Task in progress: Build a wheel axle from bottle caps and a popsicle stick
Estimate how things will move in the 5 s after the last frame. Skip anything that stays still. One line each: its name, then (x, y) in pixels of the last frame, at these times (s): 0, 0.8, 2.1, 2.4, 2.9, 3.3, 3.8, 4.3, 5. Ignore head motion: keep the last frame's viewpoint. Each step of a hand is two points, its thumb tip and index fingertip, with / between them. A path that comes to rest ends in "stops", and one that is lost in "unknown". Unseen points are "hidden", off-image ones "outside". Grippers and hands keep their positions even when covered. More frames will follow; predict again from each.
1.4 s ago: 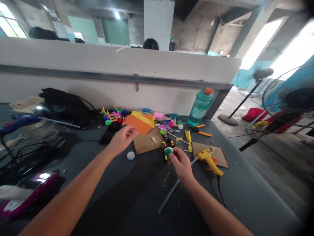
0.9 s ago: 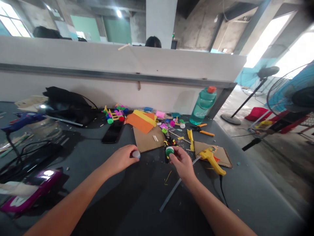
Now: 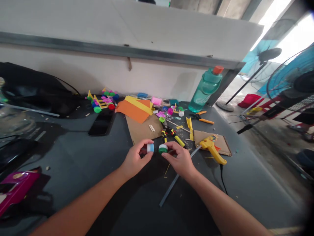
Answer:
green and white bottle cap wheel: (163, 149) (164, 150) (160, 150) (157, 151) (145, 152) (146, 153) stops
blue and white bottle cap wheel: (150, 148) (147, 146) (159, 157) stops
left hand: (152, 152)/(153, 143) (151, 149)/(150, 144) (156, 156)/(156, 144) (155, 156)/(156, 148) (144, 154)/(149, 148) (145, 157)/(150, 151) (148, 158)/(152, 152) stops
right hand: (163, 153)/(162, 148) (163, 154)/(164, 148) (160, 154)/(161, 147) (159, 156)/(158, 149) (156, 161)/(156, 147) (162, 156)/(159, 152) stops

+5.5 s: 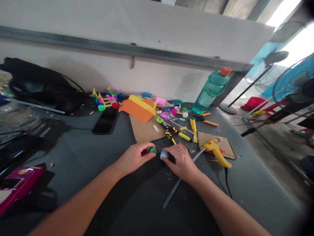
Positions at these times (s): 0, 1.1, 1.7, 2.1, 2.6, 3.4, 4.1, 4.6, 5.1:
blue and white bottle cap wheel: (164, 155) (164, 156) (165, 155) (166, 154) (169, 153) (168, 152) (169, 151) (168, 152) (168, 158)
left hand: (155, 154)/(155, 148) (148, 151)/(153, 146) (148, 152)/(152, 147) (152, 154)/(149, 149) (153, 157)/(153, 152) (155, 155)/(154, 149) (153, 161)/(154, 150) (152, 157)/(156, 150) (152, 155)/(155, 145)
right hand: (165, 158)/(162, 152) (165, 158)/(163, 151) (165, 157)/(163, 151) (165, 157)/(163, 150) (167, 157)/(167, 151) (166, 156)/(164, 147) (169, 154)/(167, 147) (168, 155)/(166, 148) (163, 160)/(167, 158)

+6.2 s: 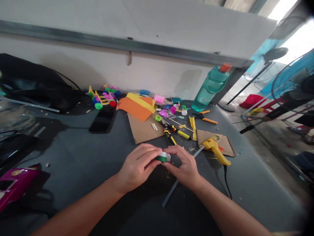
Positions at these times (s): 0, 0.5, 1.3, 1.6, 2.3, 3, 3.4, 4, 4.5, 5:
left hand: (158, 161)/(164, 152) (160, 162)/(163, 146) (157, 154)/(161, 149) (160, 157)/(160, 147) (160, 156)/(163, 150) (164, 159)/(165, 153) (161, 153)/(166, 153) (160, 154)/(166, 157) (160, 151)/(163, 151) (160, 149)/(164, 155)
right hand: (163, 162)/(164, 154) (168, 153)/(165, 148) (162, 163)/(162, 152) (165, 159)/(162, 150) (165, 161)/(163, 152) (165, 164)/(162, 154) (164, 161)/(160, 151) (164, 160)/(162, 147) (165, 159)/(163, 151) (163, 159)/(160, 151)

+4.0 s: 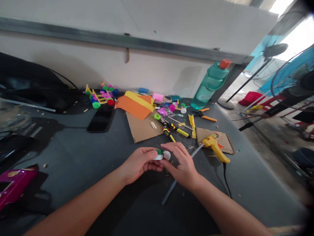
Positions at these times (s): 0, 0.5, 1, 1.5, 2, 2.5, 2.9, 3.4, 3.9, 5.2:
green and white bottle cap wheel: (158, 155) (160, 154) (160, 153) (158, 154) (152, 150) (145, 144) (143, 144) (137, 140) (142, 142) (142, 143)
yellow hot glue gun: (214, 146) (214, 146) (214, 146) (214, 146) (214, 146) (211, 142) (220, 138) (178, 148) (174, 155) (174, 156)
left hand: (159, 153)/(165, 155) (159, 149)/(162, 149) (159, 147)/(163, 153) (157, 145)/(160, 162) (151, 139)/(156, 155) (145, 137)/(149, 148) (142, 136)/(147, 149) (135, 133)/(143, 145) (140, 135)/(144, 148) (141, 134)/(145, 149)
right hand: (163, 159)/(161, 146) (164, 157)/(162, 150) (162, 158)/(159, 149) (160, 161)/(157, 151) (188, 145)/(187, 132) (214, 149)/(220, 143) (216, 148)/(219, 143) (172, 158)/(164, 159) (168, 161)/(163, 170) (166, 161)/(168, 177)

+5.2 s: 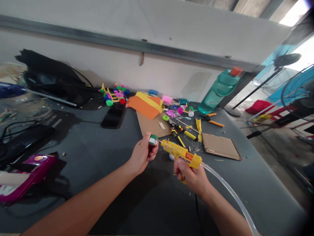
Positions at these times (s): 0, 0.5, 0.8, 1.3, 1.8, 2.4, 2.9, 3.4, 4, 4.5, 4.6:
green and white bottle cap wheel: (154, 140) (154, 140) (153, 139) (152, 139) (155, 141) (153, 140) (152, 140) (151, 139) (143, 132) (149, 136) (153, 139)
yellow hot glue gun: (182, 155) (181, 155) (182, 155) (182, 155) (182, 156) (183, 155) (183, 155) (181, 156) (216, 133) (217, 147) (218, 146)
left hand: (153, 132)/(157, 146) (153, 132)/(156, 147) (152, 132)/(156, 146) (152, 132)/(156, 147) (154, 133)/(157, 148) (151, 132)/(156, 146) (152, 133)/(157, 148) (151, 132)/(157, 143) (142, 127)/(148, 136) (148, 129)/(154, 141) (152, 131)/(159, 144)
right hand: (176, 158)/(177, 174) (176, 159)/(177, 174) (175, 159)/(177, 174) (176, 159)/(177, 174) (175, 161)/(177, 175) (177, 159)/(178, 175) (176, 159)/(176, 173) (174, 161)/(174, 175) (207, 136)/(206, 139) (212, 151)/(222, 148) (212, 144)/(222, 141)

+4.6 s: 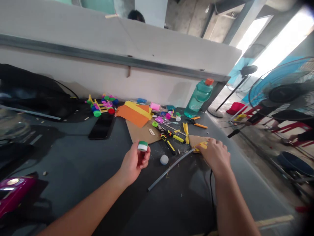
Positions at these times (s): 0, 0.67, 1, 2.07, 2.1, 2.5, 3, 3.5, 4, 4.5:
green and white bottle cap wheel: (143, 146) (158, 158) (161, 160) (160, 157) (160, 157) (162, 155) (144, 149) (147, 156) stops
left hand: (141, 139)/(148, 150) (156, 149)/(161, 166) (159, 151)/(162, 170) (156, 149)/(158, 161) (155, 148)/(158, 160) (159, 158)/(158, 150) (143, 154)/(147, 149) (146, 160)/(150, 155) stops
right hand: (197, 145)/(205, 142) (156, 165)/(158, 154) (160, 164)/(161, 158) (162, 162)/(163, 155) (163, 161)/(164, 154) (165, 160)/(164, 154) (167, 156)/(166, 146) (164, 160)/(164, 154) (164, 158)/(162, 154) (164, 159)/(159, 154)

